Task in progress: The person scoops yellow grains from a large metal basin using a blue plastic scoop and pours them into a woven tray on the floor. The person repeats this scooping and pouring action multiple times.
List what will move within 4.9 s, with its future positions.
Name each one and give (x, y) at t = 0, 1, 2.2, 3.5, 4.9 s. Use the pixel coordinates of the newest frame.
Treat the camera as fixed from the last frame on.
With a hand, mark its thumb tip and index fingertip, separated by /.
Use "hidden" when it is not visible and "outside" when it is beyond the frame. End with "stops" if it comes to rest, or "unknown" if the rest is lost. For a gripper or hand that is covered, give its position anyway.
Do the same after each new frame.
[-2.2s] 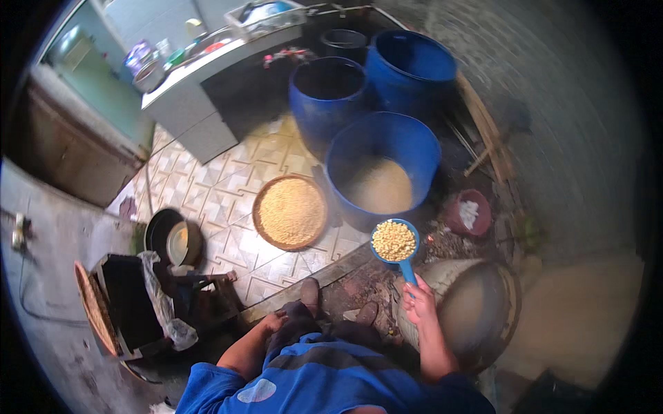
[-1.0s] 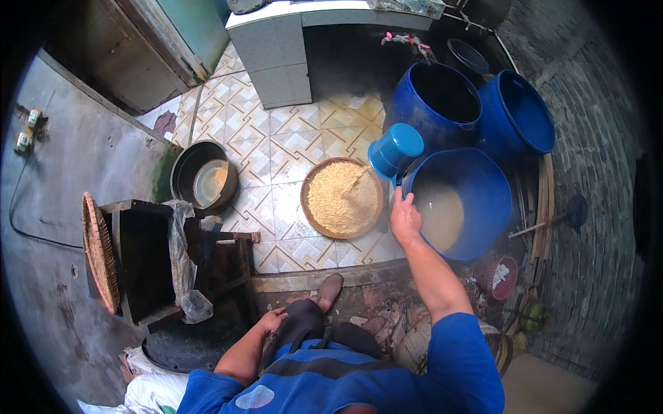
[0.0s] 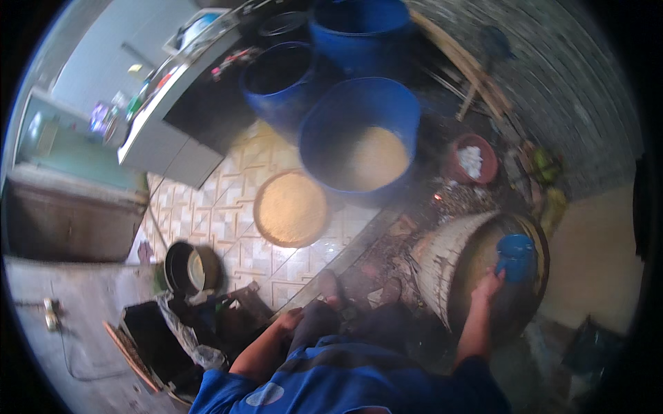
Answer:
blue plastic scoop: (515, 258) (479, 281) (468, 263) (318, 217) (288, 170)
left hand: (299, 321)/(302, 313) (324, 333)/(322, 323) (312, 327)/(317, 321) (295, 324)/(292, 320) (280, 326)/(280, 324)
right hand: (492, 267)/(495, 266) (468, 274)/(468, 273) (465, 290)/(465, 291) (340, 242)/(341, 237) (303, 222)/(301, 202)

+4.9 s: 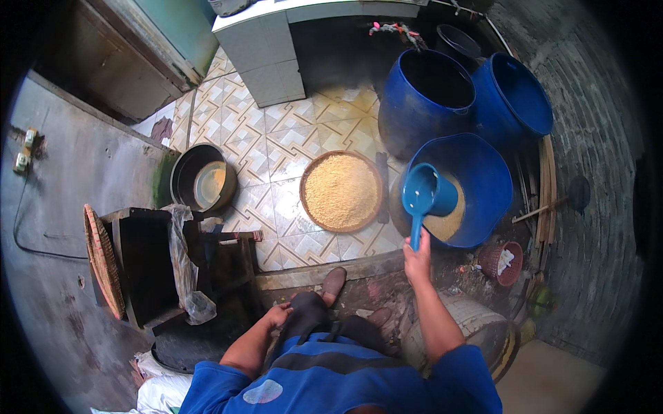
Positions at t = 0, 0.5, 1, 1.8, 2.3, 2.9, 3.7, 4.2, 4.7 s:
blue plastic scoop: (427, 194) (517, 323) (440, 359) (417, 360) (424, 333) (472, 342) (477, 313) (407, 218) (402, 153)
left hand: (292, 309)/(289, 303) (314, 308)/(309, 299) (325, 312)/(331, 308) (330, 328)/(329, 320) (329, 336)/(331, 331) (334, 332)/(336, 328) (323, 317)/(320, 306) (294, 318)/(290, 311) (293, 314)/(289, 307)
right hand: (408, 246)/(418, 229) (490, 337)/(493, 335) (430, 361)/(429, 362) (403, 355)/(401, 356) (426, 330)/(423, 329) (459, 362)/(458, 361) (467, 351)/(468, 344) (407, 240)/(409, 240) (405, 202)/(406, 196)

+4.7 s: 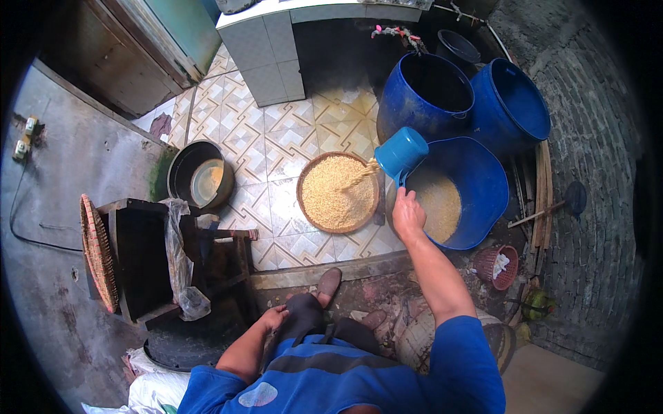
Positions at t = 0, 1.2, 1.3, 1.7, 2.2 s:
blue plastic scoop: (401, 153) (457, 359) (440, 356) (419, 350) (427, 359)
left hand: (288, 312)/(284, 306) (314, 312)/(320, 308) (314, 311)/(321, 309) (330, 328)/(333, 323) (346, 309)/(345, 299)
right hand: (403, 201)/(404, 195) (440, 363)/(446, 363) (427, 359)/(431, 359) (412, 352)/(409, 353) (425, 366)/(423, 365)

